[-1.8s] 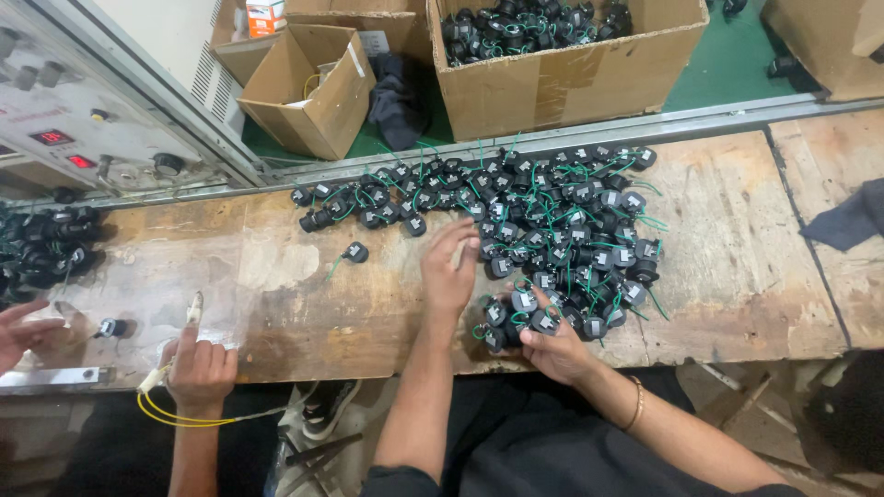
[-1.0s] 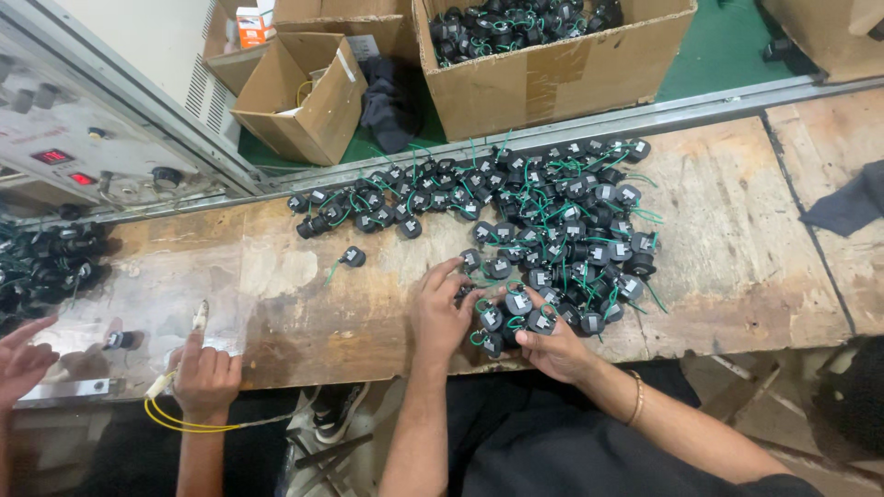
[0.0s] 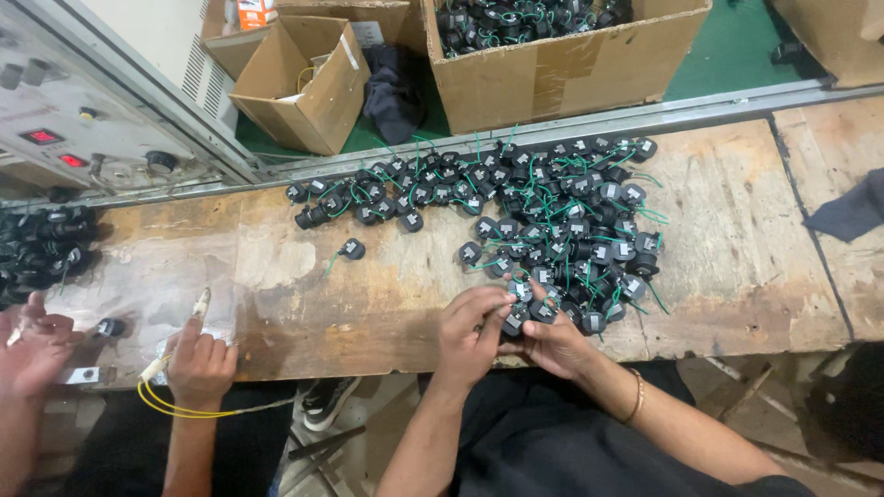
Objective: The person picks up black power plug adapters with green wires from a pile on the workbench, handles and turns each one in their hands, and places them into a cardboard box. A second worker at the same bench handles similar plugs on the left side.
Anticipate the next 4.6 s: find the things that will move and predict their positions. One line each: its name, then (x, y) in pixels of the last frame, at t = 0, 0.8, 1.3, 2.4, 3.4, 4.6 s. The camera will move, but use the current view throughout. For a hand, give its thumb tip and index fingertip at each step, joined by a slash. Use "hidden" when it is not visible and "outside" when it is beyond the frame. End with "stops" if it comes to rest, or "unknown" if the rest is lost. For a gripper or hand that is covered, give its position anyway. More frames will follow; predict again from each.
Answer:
black plug adapter with green wire: (470, 253) (470, 253) (469, 252) (447, 291) (514, 334) (523, 331)
left hand: (507, 309)/(507, 298) (521, 319)/(511, 312) (468, 282)/(466, 252) (437, 280)/(440, 273) (512, 327)/(498, 323) (503, 316)/(512, 308)
right hand: (528, 326)/(512, 275) (523, 339)/(513, 277) (531, 349)/(514, 279) (494, 340)/(489, 283) (509, 347)/(515, 323) (506, 349)/(503, 332)

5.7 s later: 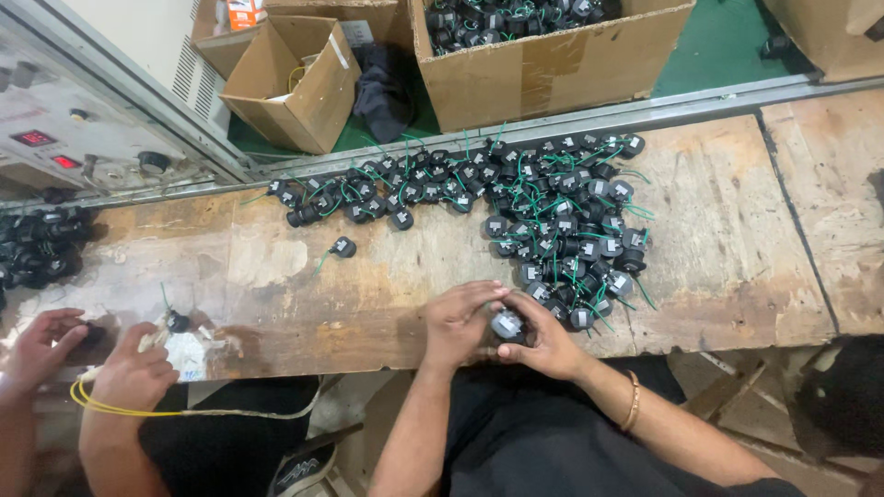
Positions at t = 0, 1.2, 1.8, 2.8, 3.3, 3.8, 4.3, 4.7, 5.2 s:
black plug adapter with green wire: (506, 331) (520, 322) (509, 316) (500, 328) (503, 327) (495, 326) (496, 331) (494, 364) (503, 324)
black plug adapter with green wire: (507, 323) (535, 329) (528, 333) (529, 313) (537, 313) (536, 316) (536, 321) (538, 340) (538, 315)
black plug adapter with green wire: (495, 226) (470, 246) (499, 324) (515, 302) (521, 303) (517, 297) (518, 306) (517, 333) (533, 291)
black plug adapter with green wire: hidden hidden (471, 260) (480, 270) (459, 271) (493, 318) (493, 326) hidden hidden
black plug adapter with green wire: hidden hidden hidden hidden hidden hidden (526, 273) (533, 271) (507, 291)
left hand: (486, 300)/(489, 287) (453, 253)/(452, 244) (483, 306)/(485, 300) (454, 277)/(473, 257) (455, 281)/(458, 263) (487, 308)/(490, 295) (485, 304)/(473, 307) (536, 257)/(534, 241) (499, 305)/(495, 295)
right hand: (500, 350)/(495, 303) (506, 351)/(504, 319) (500, 349)/(499, 302) (510, 324)/(490, 303) (517, 324)/(499, 299) (510, 324)/(499, 295) (503, 339)/(499, 307) (513, 364)/(495, 339) (519, 327)/(512, 286)

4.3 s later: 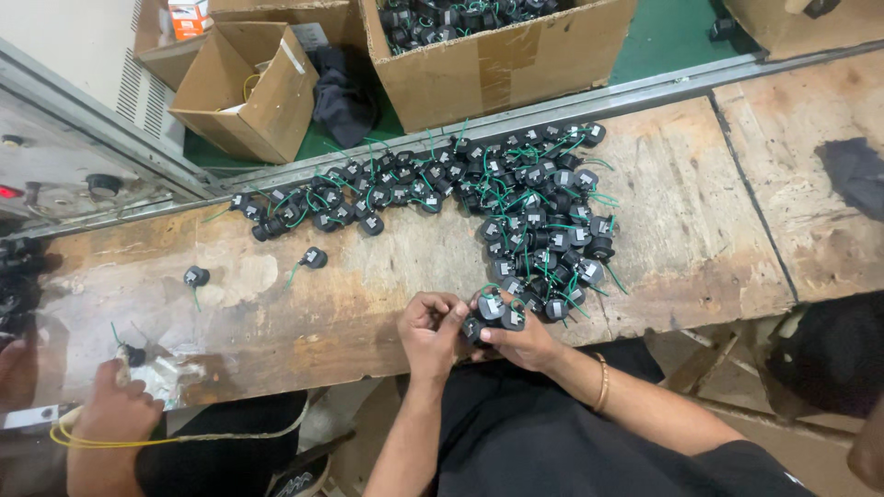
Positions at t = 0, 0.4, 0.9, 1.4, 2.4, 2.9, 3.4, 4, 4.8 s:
black plug adapter with green wire: (475, 330) (475, 363) (482, 322) (479, 329) (481, 370) (479, 382) hidden hidden hidden
black plug adapter with green wire: (512, 318) (515, 337) (513, 312) (516, 305) (515, 340) (512, 349) (494, 325) (496, 321) (510, 265)
black plug adapter with green wire: (490, 305) (491, 334) (503, 291) (500, 284) (496, 326) (490, 338) hidden hidden hidden
black plug adapter with green wire: (500, 269) (507, 267) (481, 290) (480, 302) (474, 345) (469, 363) hidden hidden hidden
black plug adapter with green wire: hidden hidden (505, 269) (505, 269) (505, 269) (461, 275) (467, 317) (478, 305) (472, 274)
left hand: (462, 304)/(450, 308) (508, 252)/(506, 237) (474, 304)/(469, 295) (466, 309)/(459, 301) (441, 266)/(444, 270) (474, 278)/(458, 256) (472, 313)/(470, 299) (479, 323)/(459, 316) (467, 255)/(475, 238)
right hand: (483, 337)/(476, 306) (494, 361)/(475, 338) (497, 324)/(488, 283) (498, 320)/(486, 277) (497, 370)/(478, 327) (496, 379)/(473, 343) (481, 340)/(462, 287) (472, 341)/(467, 291) (490, 286)/(474, 231)

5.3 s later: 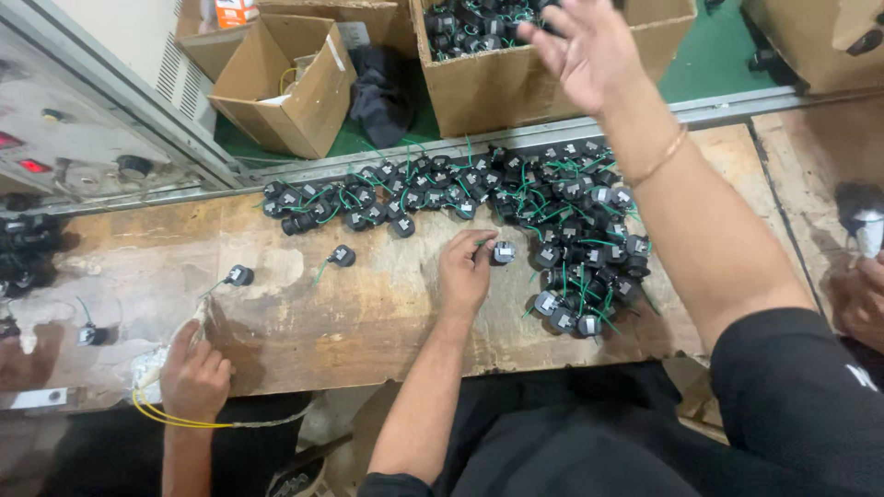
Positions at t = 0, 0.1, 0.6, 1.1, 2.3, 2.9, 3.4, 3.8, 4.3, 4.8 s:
black plug adapter with green wire: (503, 253) (501, 252) (499, 285) (516, 302) (517, 307) (502, 307) (500, 317) (512, 312) (503, 334) (635, 362)
left hand: (491, 242)/(494, 234) (489, 242)/(492, 234) (485, 264)/(485, 256) (510, 289)/(506, 282) (517, 314)/(509, 300) (497, 305)/(496, 294) (497, 296)/(495, 281) (503, 308)/(508, 301) (507, 321)/(503, 317) (553, 337)/(540, 277)
right hand: outside (542, 96)/(536, 45) (513, 339)/(513, 295) (519, 313)/(520, 288) (527, 294)/(523, 309) (517, 308)/(516, 290) (501, 335)/(497, 285) (507, 327)/(516, 273) (494, 344)/(503, 292) (607, 359)/(614, 329)

